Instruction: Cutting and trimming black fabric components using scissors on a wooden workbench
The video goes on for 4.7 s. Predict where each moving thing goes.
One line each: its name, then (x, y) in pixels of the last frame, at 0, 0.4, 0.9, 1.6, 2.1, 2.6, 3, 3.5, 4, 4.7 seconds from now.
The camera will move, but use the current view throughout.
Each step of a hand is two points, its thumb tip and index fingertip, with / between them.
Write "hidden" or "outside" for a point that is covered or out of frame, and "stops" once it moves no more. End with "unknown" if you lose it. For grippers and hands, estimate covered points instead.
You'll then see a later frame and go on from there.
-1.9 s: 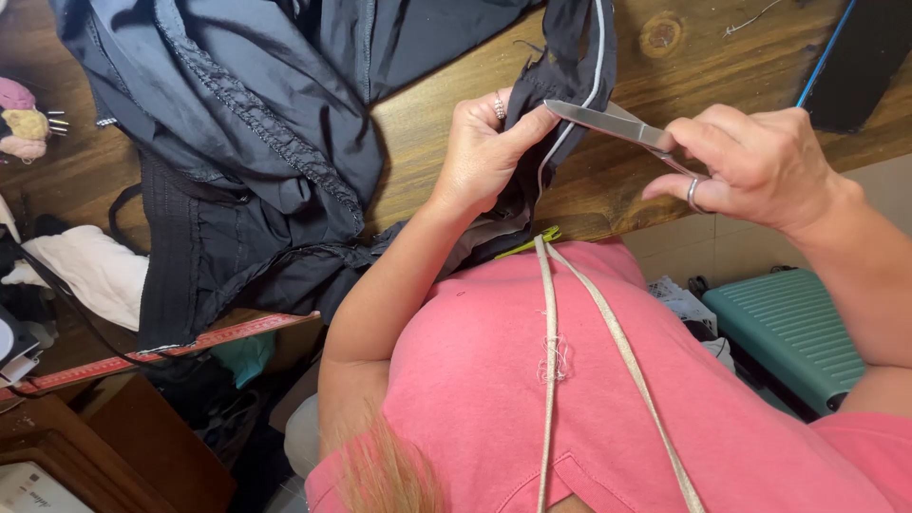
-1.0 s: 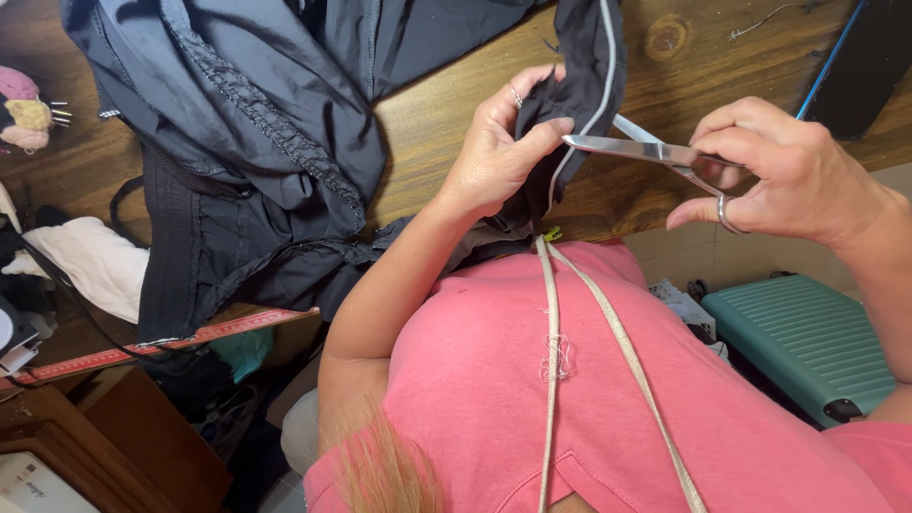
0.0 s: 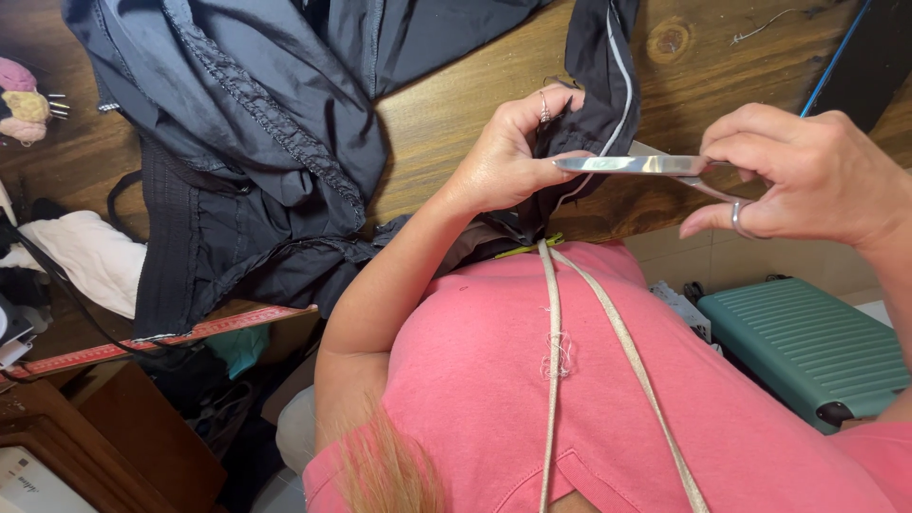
silver metal scissors: (661, 165) (659, 165) (660, 160) (660, 163) (637, 162) (640, 162) (629, 160) (637, 152) (626, 154) (674, 73)
black fabric strip with grey lining: (567, 145) (569, 140) (565, 143) (559, 149) (559, 150) (563, 153) (565, 156) (571, 168) (575, 171) (555, 167)
narrow black fabric strip: (601, 46) (599, 50) (592, 55) (590, 64) (586, 65) (575, 60) (577, 59) (574, 64) (566, 70) (566, 70)
left hand: (594, 160)/(588, 126) (587, 158)/(578, 138) (587, 152)/(575, 161) (583, 166)/(569, 175) (587, 173)/(567, 178) (589, 173)/(572, 176) (595, 172)/(574, 182) (601, 164)/(598, 169) (597, 162)/(574, 182) (573, 151)/(582, 124)
right hand: (682, 243)/(703, 167) (674, 238)/(708, 171) (669, 221)/(712, 158) (672, 215)/(713, 158) (649, 235)/(695, 155) (656, 228)/(692, 154) (637, 220)/(681, 145) (650, 188)/(697, 145) (633, 223)/(678, 151) (624, 96)/(631, 87)

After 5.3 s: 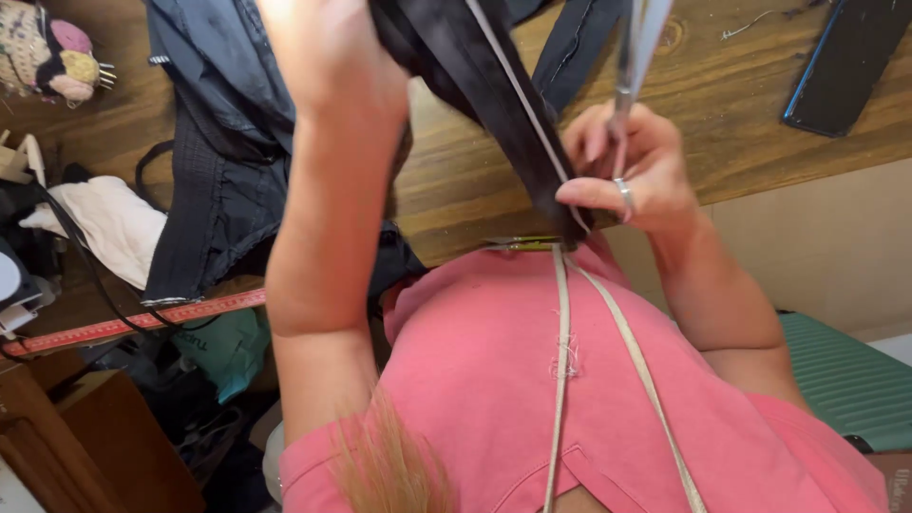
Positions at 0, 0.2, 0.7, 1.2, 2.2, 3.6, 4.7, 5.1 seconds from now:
silver metal scissors: (627, 88) (654, 85) (647, 116) (642, 129) (654, 118) (661, 178) (585, 267) (584, 260)
black fabric strip with grey lining: (487, 93) (510, 95) (533, 114) (542, 116) (536, 117) (585, 158) (595, 178) (594, 174)
right hand: (563, 193)/(600, 155) (583, 152)/(627, 125) (603, 126)/(634, 118) (588, 143)/(621, 130) (607, 133)/(637, 119) (608, 200)/(633, 195) (571, 299)/(591, 288) (573, 293)/(586, 288)

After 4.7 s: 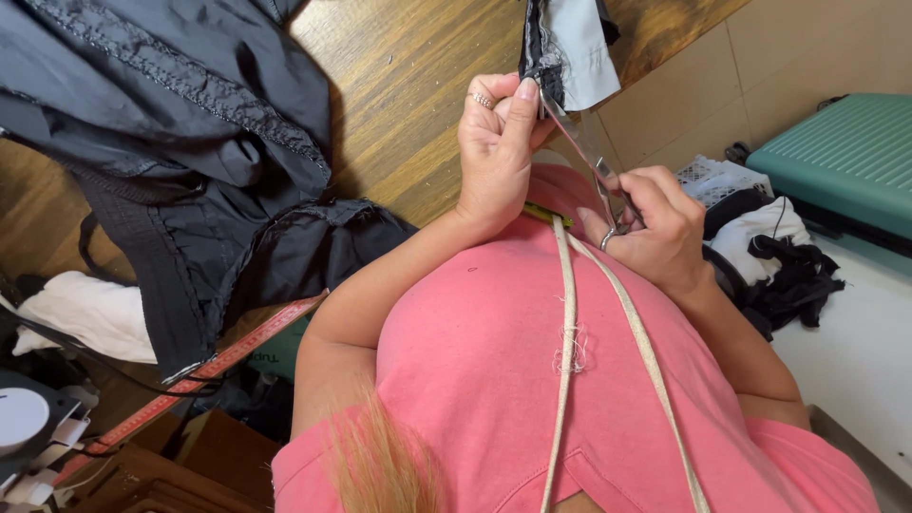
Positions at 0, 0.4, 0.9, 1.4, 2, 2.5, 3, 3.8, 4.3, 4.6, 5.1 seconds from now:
silver metal scissors: (593, 162) (589, 155) (588, 143) (591, 141) (598, 135) (593, 127) (575, 147) (582, 143) (572, 139) (557, 151) (569, 138)
black fabric strip with grey lining: (567, 50) (564, 45) (566, 39) (561, 48) (559, 48) (552, 57) (524, 66) (502, 79) (499, 86) (499, 83) (486, 86)
left hand: (526, 91)/(517, 95) (530, 89)/(524, 88) (540, 75)/(526, 64) (530, 50)/(548, 58) (526, 55)/(534, 75) (531, 76)/(552, 84) (497, 63)/(502, 83) (484, 99)/(476, 132) (489, 116)/(497, 130) (495, 115)/(502, 121) (483, 117)/(483, 133)
right hand: (589, 205)/(608, 186) (589, 198)/(602, 187) (578, 193)/(600, 184) (564, 203)/(604, 177) (573, 193)/(613, 170) (554, 191)/(602, 156) (555, 205)/(596, 168) (562, 208)/(606, 166) (557, 196)/(593, 161) (538, 226)/(578, 164) (553, 190)/(594, 150)

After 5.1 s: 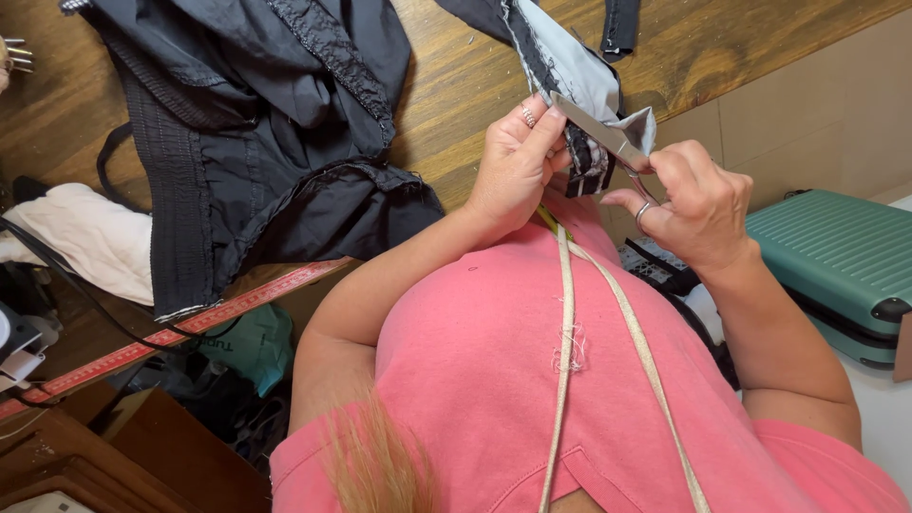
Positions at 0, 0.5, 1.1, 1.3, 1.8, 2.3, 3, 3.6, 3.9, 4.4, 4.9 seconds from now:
silver metal scissors: (624, 150) (623, 153) (631, 160) (641, 144) (619, 132) (620, 120) (626, 111) (635, 114) (628, 109) (628, 111) (623, 100)
black fabric strip with grey lining: (573, 78) (577, 76) (563, 68) (572, 46) (570, 42) (553, 42) (556, 33) (560, 33) (557, 33) (555, 32) (549, 30)
left hand: (561, 108)/(559, 123) (569, 100)/(553, 124) (558, 55)/(539, 48) outside/(529, 28) (564, 79)/(566, 70) (557, 83)/(569, 73) (572, 90)/(575, 79) (568, 88)/(561, 91) (577, 88)/(590, 72) (571, 71)/(585, 69) (572, 78)/(586, 61)
right hand: (599, 196)/(645, 165) (589, 217)/(644, 167) (620, 205)/(660, 173) (618, 198)/(661, 165) (587, 198)/(631, 152) (591, 171)/(640, 140) (599, 180)/(634, 133) (613, 171)/(653, 135) (609, 154)/(644, 121) (604, 172)/(642, 132) (605, 160)/(640, 119)

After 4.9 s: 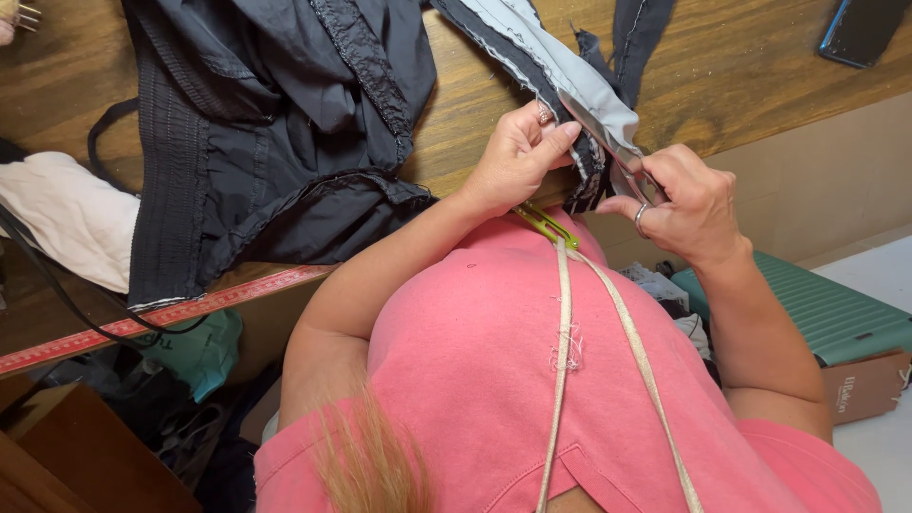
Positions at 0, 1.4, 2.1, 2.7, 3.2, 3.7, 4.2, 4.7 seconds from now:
silver metal scissors: (620, 151) (621, 142) (623, 141) (638, 166) (616, 151) (619, 163) (620, 151) (625, 136)
black fabric strip with grey lining: (567, 80) (565, 77) (568, 74) (563, 86) (573, 99) (584, 99) (590, 96) (602, 88)
left hand: (582, 125)/(596, 113) (569, 104)/(580, 102) (570, 93)/(537, 123) (580, 61)/(569, 74) (578, 48)/(568, 97) (583, 44)/(576, 110) (583, 66)/(570, 127) (598, 112)/(564, 143)
right hand: (598, 202)/(633, 170) (606, 182)/(646, 162) (597, 196)/(641, 154) (624, 227)/(644, 177) (633, 243)/(624, 203) (626, 253)/(629, 223) (618, 249)/(624, 225) (615, 235)/(612, 208)

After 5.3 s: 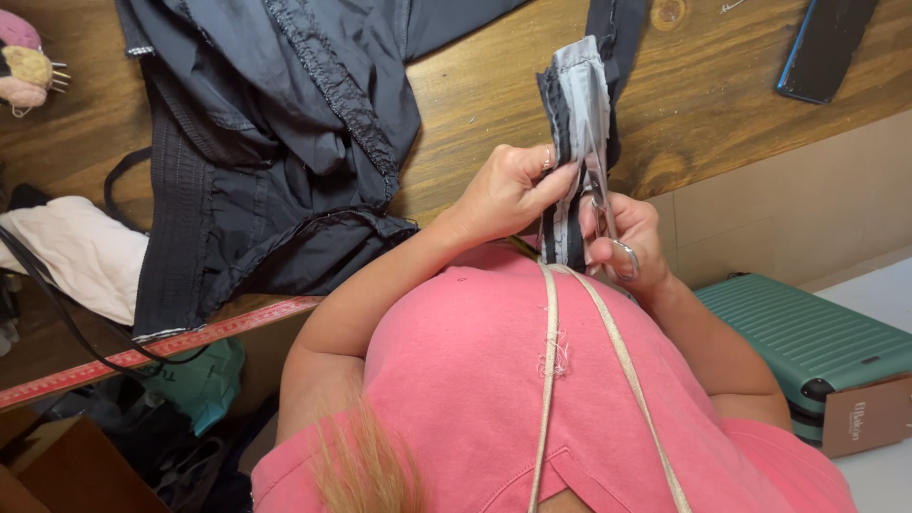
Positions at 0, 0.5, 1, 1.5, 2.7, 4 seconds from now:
silver metal scissors: (598, 178) (595, 179) (581, 179) (577, 179) (576, 172) (592, 182)
black fabric strip with grey lining: (576, 140) (573, 146) (558, 145) (555, 145) (559, 144) (576, 150)
left hand: (572, 166)/(557, 187) (562, 100)/(529, 138) (537, 96)/(542, 126) (530, 94)/(534, 122) (564, 53)/(545, 102) (585, 81)/(618, 63)
right hand: (594, 255)/(585, 234) (609, 261)/(584, 238) (588, 252)/(568, 234) (572, 254)/(563, 242) (570, 273)/(551, 232) (580, 276)/(557, 238)

